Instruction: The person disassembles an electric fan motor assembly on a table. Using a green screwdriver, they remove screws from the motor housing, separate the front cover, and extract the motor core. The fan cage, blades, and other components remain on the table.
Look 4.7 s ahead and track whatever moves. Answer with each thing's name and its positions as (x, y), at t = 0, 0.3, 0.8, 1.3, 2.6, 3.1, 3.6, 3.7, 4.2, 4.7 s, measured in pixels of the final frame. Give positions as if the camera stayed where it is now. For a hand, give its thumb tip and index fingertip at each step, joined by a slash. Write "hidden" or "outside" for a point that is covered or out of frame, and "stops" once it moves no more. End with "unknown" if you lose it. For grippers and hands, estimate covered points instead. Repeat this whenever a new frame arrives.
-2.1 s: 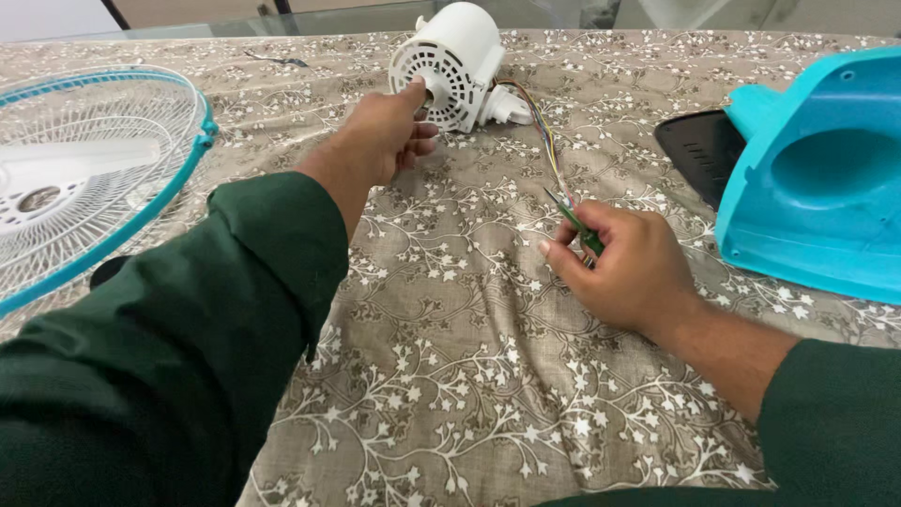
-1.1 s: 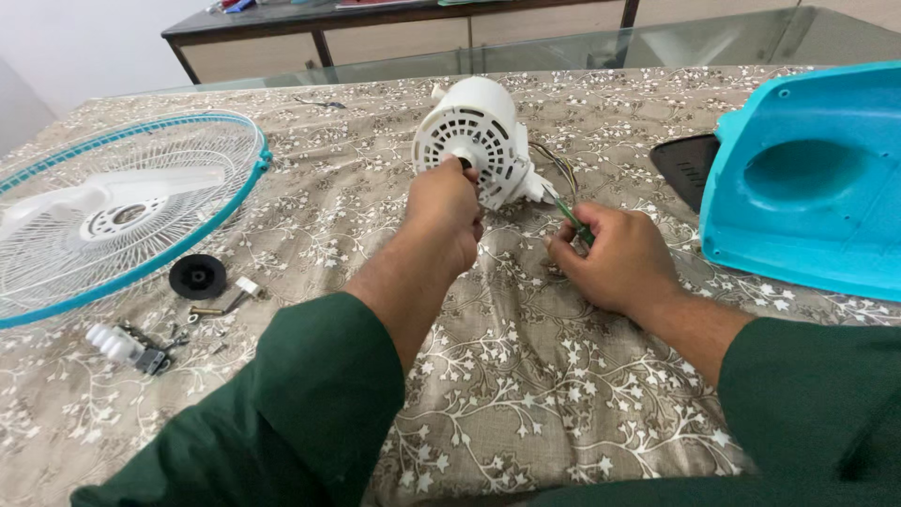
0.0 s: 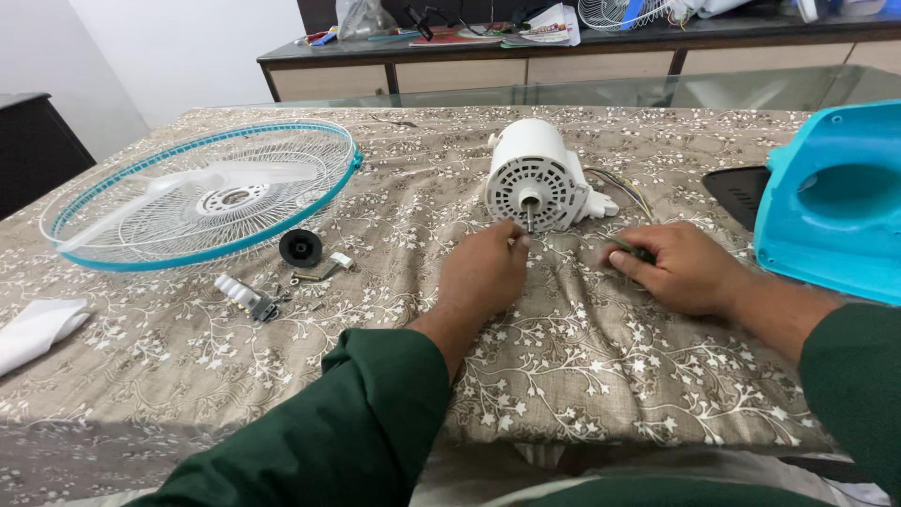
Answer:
green screwdriver: (629, 249) (671, 221) (572, 245) (546, 222) (549, 228) (549, 226) (543, 226) (543, 226) (545, 220) (586, 213)
left hand: (525, 238)/(517, 243) (525, 252)/(517, 249) (525, 246)/(517, 246) (548, 246)/(522, 226) (566, 259)/(545, 222) (565, 258)/(544, 226) (557, 258)/(535, 226) (559, 253)/(536, 226) (564, 251)/(532, 239) (556, 206)/(566, 225)
right hand: (617, 263)/(605, 259) (677, 241)/(683, 232) (574, 228)/(552, 240) (555, 210)/(536, 217) (564, 218)/(542, 215) (564, 217)/(539, 214) (562, 228)/(536, 229) (558, 226)/(536, 229) (554, 222)/(531, 227) (595, 211)/(577, 221)

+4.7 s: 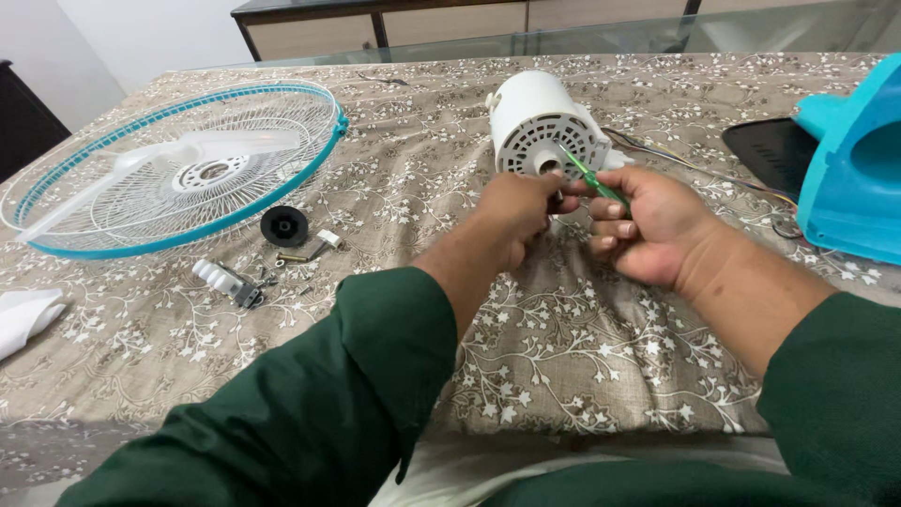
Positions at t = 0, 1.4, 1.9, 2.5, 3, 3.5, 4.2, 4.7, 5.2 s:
green screwdriver: (593, 180) (598, 164) (578, 159) (602, 177) (594, 161) (583, 157) (570, 165) (581, 165) (596, 166)
left hand: (559, 173)/(570, 194) (572, 179)/(570, 214) (556, 158)/(572, 178) (568, 172)/(584, 195) stops
right hand: (604, 177)/(583, 189) (585, 164)/(588, 153) (592, 164)/(578, 156) (591, 157)/(592, 183) (582, 166)/(609, 166) (585, 129)/(606, 175) (578, 159)/(576, 180) (591, 159)/(586, 185) (598, 156)/(592, 170)

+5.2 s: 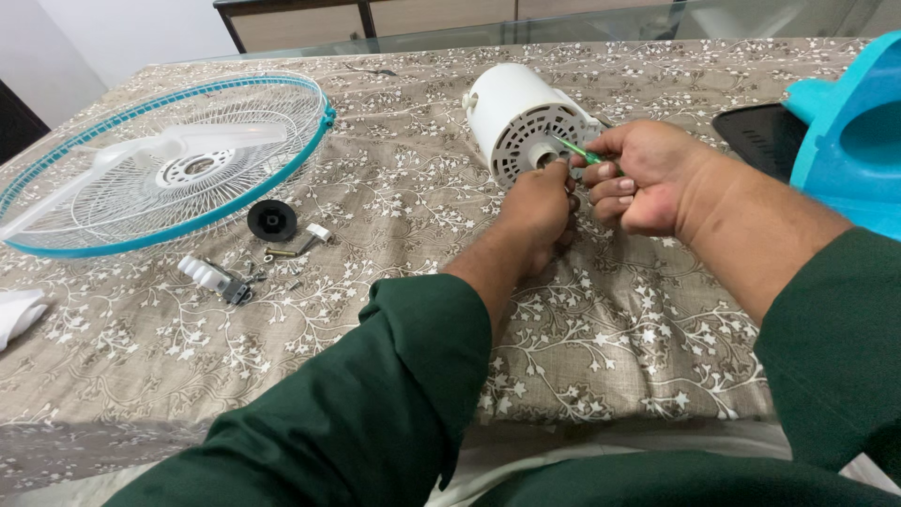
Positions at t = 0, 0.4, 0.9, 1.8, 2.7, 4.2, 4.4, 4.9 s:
green screwdriver: (588, 156) (581, 148) (585, 144) (569, 145) (569, 142) (564, 140) (586, 147) (574, 141)
right hand: (591, 146)/(585, 160) (576, 150)/(589, 151) (581, 151)/(592, 145) (582, 140)/(592, 175) (576, 140)/(593, 152) (571, 151)/(602, 164) stops

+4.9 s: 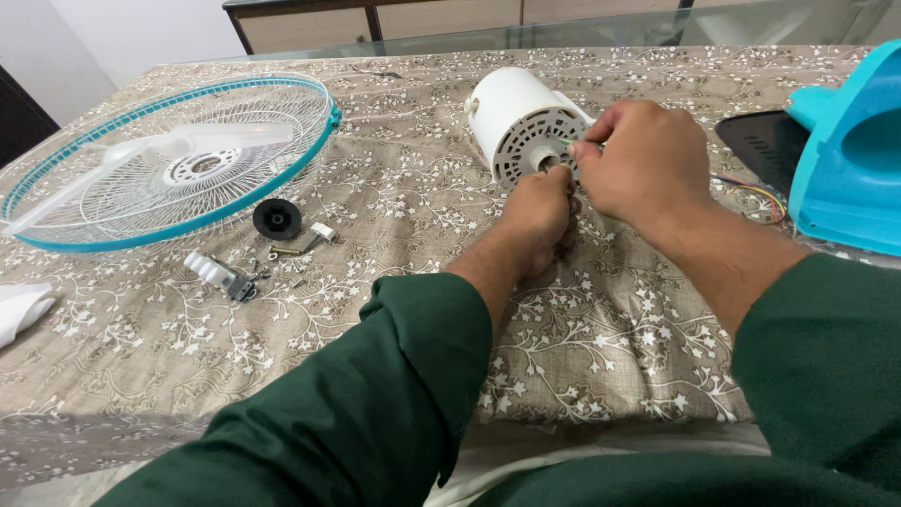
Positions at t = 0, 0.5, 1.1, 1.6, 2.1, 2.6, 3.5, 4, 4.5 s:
green screwdriver: (581, 145) (573, 144) (575, 144) (573, 142) (598, 145) (589, 148) (578, 166) (582, 182) (583, 180)
left hand: (566, 168)/(575, 189) (564, 167)/(577, 191) (566, 170)/(578, 192) (566, 171)/(578, 193) (565, 170)/(577, 192) (569, 172)/(575, 192) (561, 146)/(581, 167) (558, 149)/(575, 175) (556, 149)/(569, 180)
right hand: (579, 150)/(596, 151) (580, 132)/(602, 130) (583, 138)/(612, 121) (585, 132)/(618, 119) (574, 139)/(611, 119) (580, 159)/(604, 135) (572, 178)/(598, 142) (609, 189)/(586, 204) (607, 193)/(587, 204)

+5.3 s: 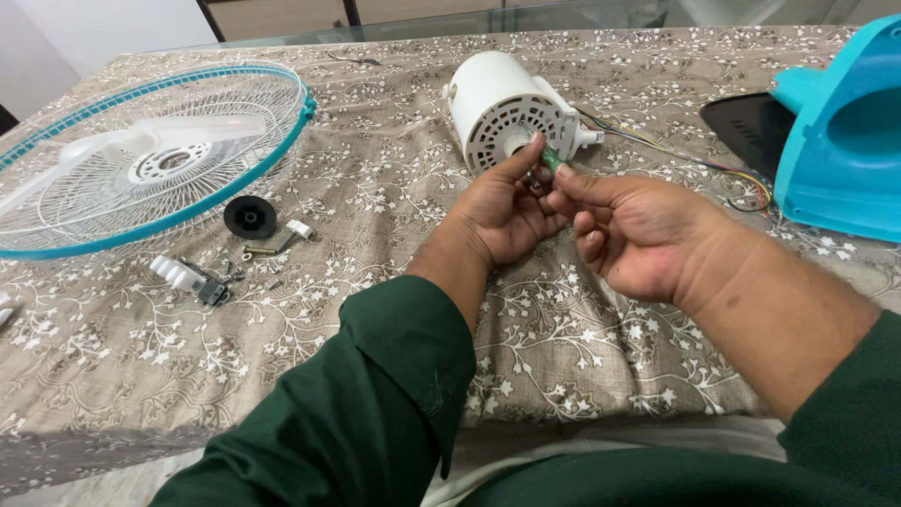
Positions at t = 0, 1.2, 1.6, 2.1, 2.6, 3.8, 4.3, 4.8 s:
green screwdriver: (550, 159) (554, 168) (562, 168) (561, 161) (561, 163) (639, 107) (624, 137) (624, 142)
left hand: (535, 135)/(548, 158) (534, 137)/(547, 153) (543, 143)/(558, 156) (541, 139)/(553, 154) (539, 146)/(555, 147) (553, 154)/(564, 171) (527, 146)/(503, 137) (516, 129)/(509, 127)
right hand: (566, 168)/(561, 187) (577, 172)/(558, 179) (575, 154)/(561, 165) (575, 152)/(565, 165) (566, 158)/(566, 170) (610, 151)/(614, 140) (600, 171)/(625, 171) (600, 177)/(620, 175)

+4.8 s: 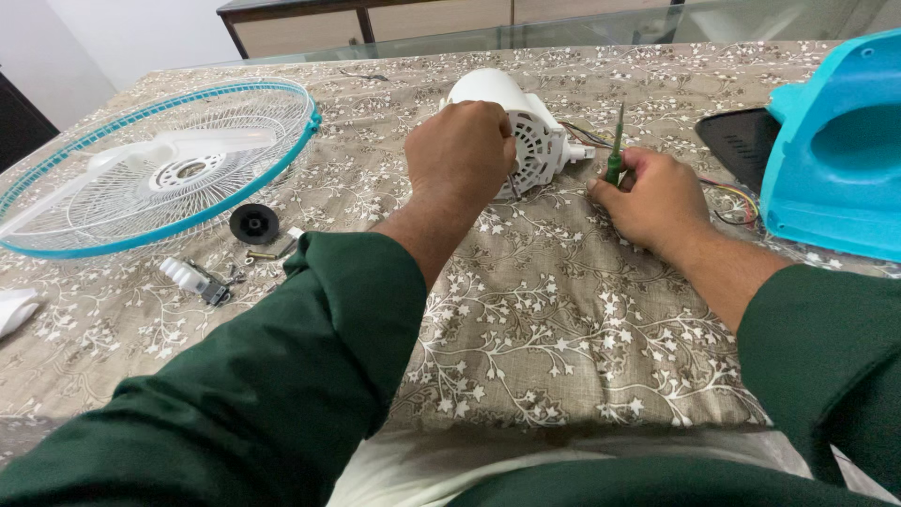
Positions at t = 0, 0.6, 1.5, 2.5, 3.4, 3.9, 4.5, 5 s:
white fan motor with wires: (510, 128) (510, 128) (510, 128) (510, 128) (508, 125) (498, 122) (452, 77) (521, 126)
green screwdriver: (615, 155) (616, 157) (645, 167) (642, 169) (635, 133) stops
left hand: (508, 142)/(502, 141) (507, 139)/(505, 140) (331, 211)/(325, 211) (264, 243)/(264, 237) (486, 154)/(522, 179) (487, 137)/(515, 168) (456, 103)/(429, 122) (510, 166)/(487, 176)
right hand: (592, 189)/(612, 187) (592, 189)/(610, 184) (602, 185)/(615, 183) (600, 190)/(619, 188) (608, 152)/(625, 177) stops

